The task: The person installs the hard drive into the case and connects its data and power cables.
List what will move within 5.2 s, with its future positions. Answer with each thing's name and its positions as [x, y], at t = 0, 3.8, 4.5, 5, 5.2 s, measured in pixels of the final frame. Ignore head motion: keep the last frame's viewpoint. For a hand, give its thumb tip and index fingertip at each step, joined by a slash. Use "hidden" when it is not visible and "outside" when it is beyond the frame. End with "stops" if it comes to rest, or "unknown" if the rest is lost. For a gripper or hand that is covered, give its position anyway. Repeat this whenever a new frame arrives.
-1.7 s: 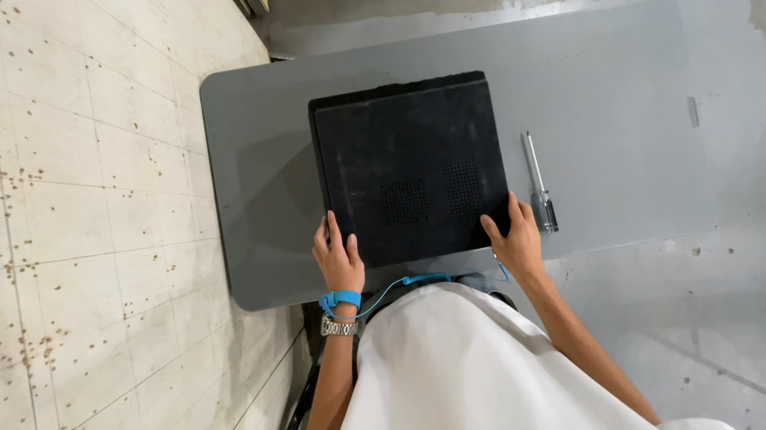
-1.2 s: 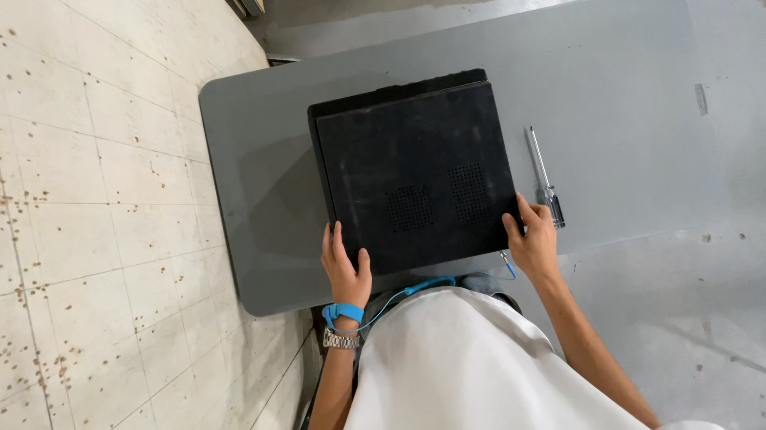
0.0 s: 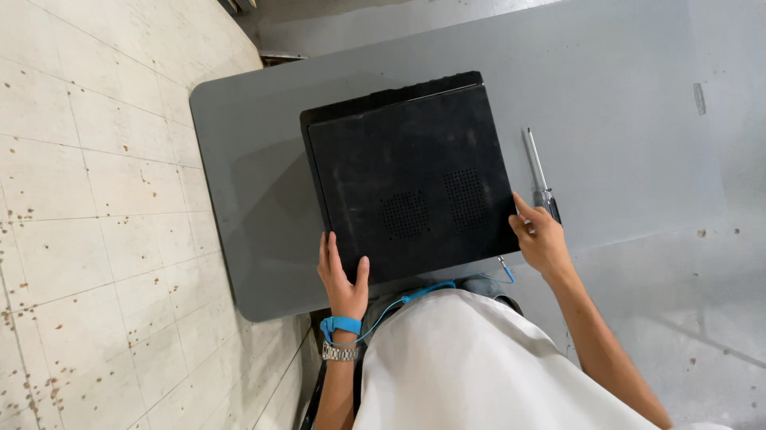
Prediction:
right hand: [515, 226]/[520, 204] [490, 265]/[506, 201] [489, 258]/[513, 202] [487, 260]/[518, 214] [482, 264]/[514, 212]

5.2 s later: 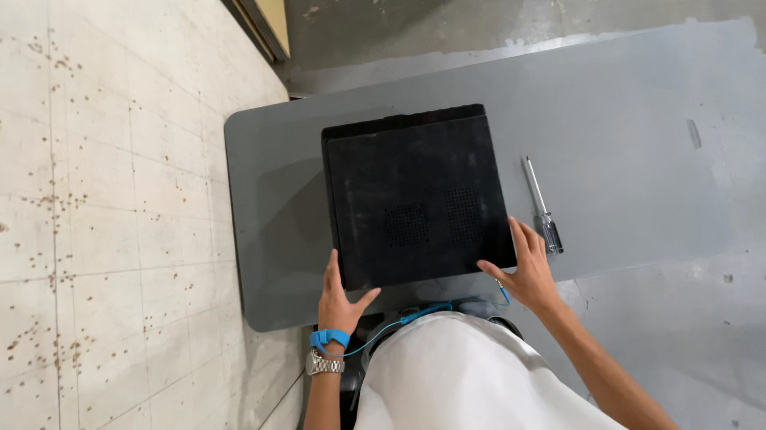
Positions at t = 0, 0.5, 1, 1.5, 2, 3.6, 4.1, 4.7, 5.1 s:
left hand: [380, 295]/[335, 255] [367, 170]/[352, 142] [383, 178]/[358, 126] [380, 176]/[359, 131] [377, 175]/[349, 133] [378, 293]/[342, 246] [378, 295]/[338, 247] [360, 290]/[334, 266] [354, 288]/[332, 274]
right hand: [479, 276]/[510, 227] [423, 320]/[441, 327] [411, 307]/[420, 319] [395, 325]/[404, 330] [422, 305]/[425, 309] [476, 280]/[514, 207] [477, 286]/[511, 224] [504, 276]/[516, 247] [504, 265]/[514, 245]

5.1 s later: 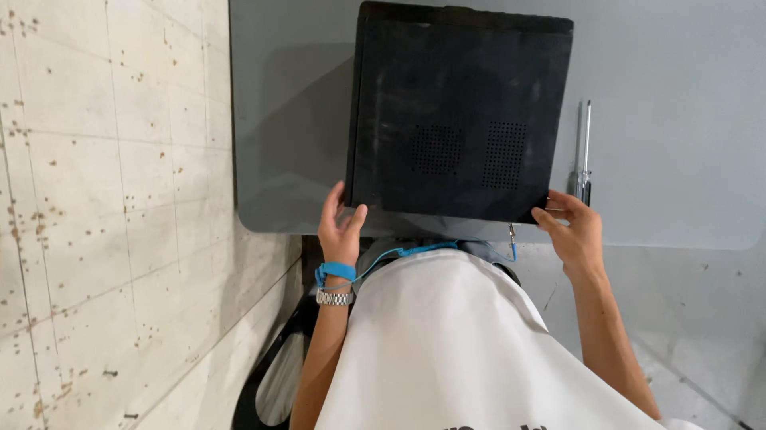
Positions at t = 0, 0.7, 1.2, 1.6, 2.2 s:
left hand: [364, 211]/[342, 191] [372, 213]/[341, 192] [381, 220]/[356, 181] [392, 217]/[356, 175] [395, 220]/[354, 177]
right hand: [533, 220]/[550, 201] [542, 218]/[552, 199] [493, 227]/[529, 179] [490, 224]/[536, 180] [545, 219]/[549, 206]

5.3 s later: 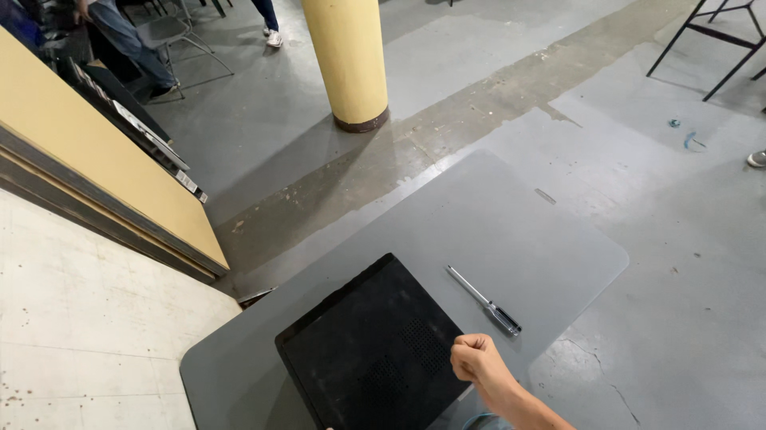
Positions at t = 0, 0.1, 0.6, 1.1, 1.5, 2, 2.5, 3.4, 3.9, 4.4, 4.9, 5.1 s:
right hand: [457, 369]/[479, 372] [447, 356]/[473, 361] [436, 348]/[436, 320] [440, 349]/[441, 321] [437, 347]/[438, 320] [436, 351]/[438, 318] [427, 319]/[430, 274] [427, 348]/[427, 312] [429, 343]/[430, 310] [436, 330]/[443, 314] [432, 339]/[447, 317] [431, 338]/[447, 316]

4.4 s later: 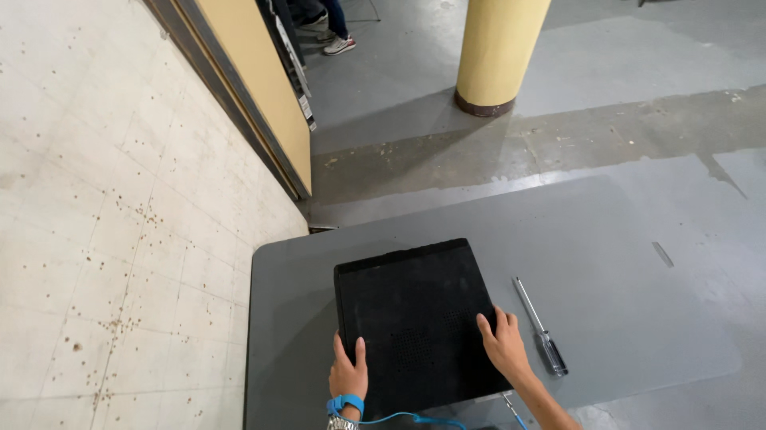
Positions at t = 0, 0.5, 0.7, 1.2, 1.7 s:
right hand: [483, 323]/[495, 313] [476, 328]/[498, 317] [475, 327]/[498, 316] [544, 344]/[539, 346] outside

